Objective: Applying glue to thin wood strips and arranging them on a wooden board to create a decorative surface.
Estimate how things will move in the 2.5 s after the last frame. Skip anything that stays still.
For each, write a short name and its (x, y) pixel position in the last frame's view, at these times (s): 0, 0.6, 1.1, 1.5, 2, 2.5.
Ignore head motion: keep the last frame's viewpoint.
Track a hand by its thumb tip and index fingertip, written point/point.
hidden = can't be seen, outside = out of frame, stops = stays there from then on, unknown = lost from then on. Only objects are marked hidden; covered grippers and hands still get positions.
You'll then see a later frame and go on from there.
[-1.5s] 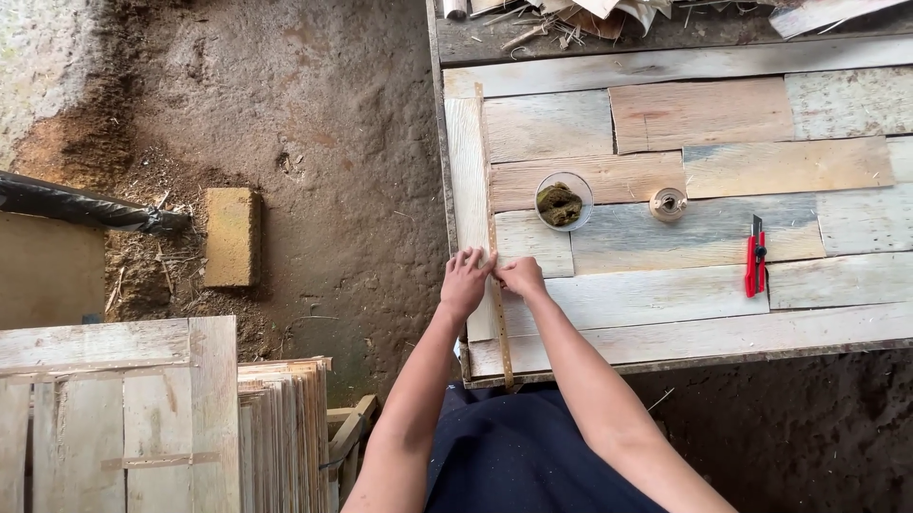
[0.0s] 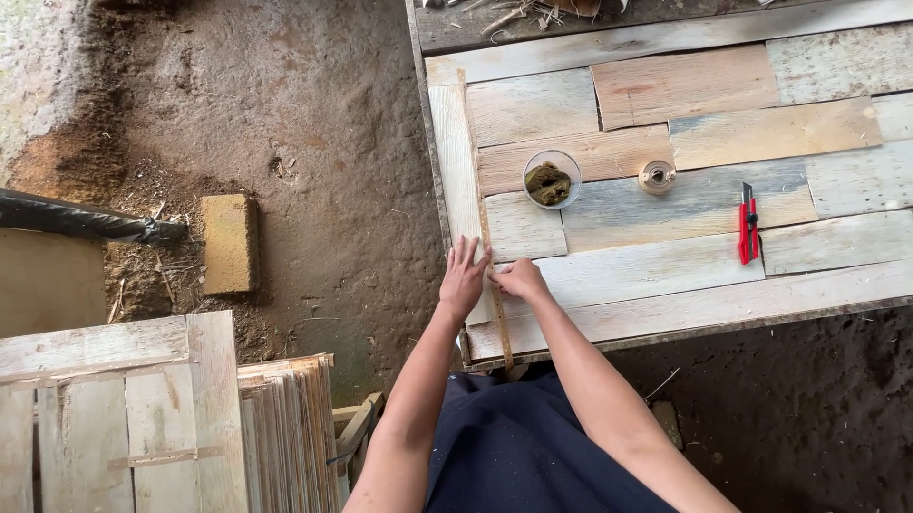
left hand: (474, 273)/(492, 251) (475, 277)/(493, 258) (472, 281)/(492, 257) (478, 294)/(490, 270) (477, 296)/(488, 272) (465, 294)/(482, 264)
right hand: (491, 277)/(495, 279) (525, 228)/(523, 231) (544, 190)/(545, 173) (541, 190)/(540, 186) (544, 195)/(544, 180) (492, 262)/(502, 262)

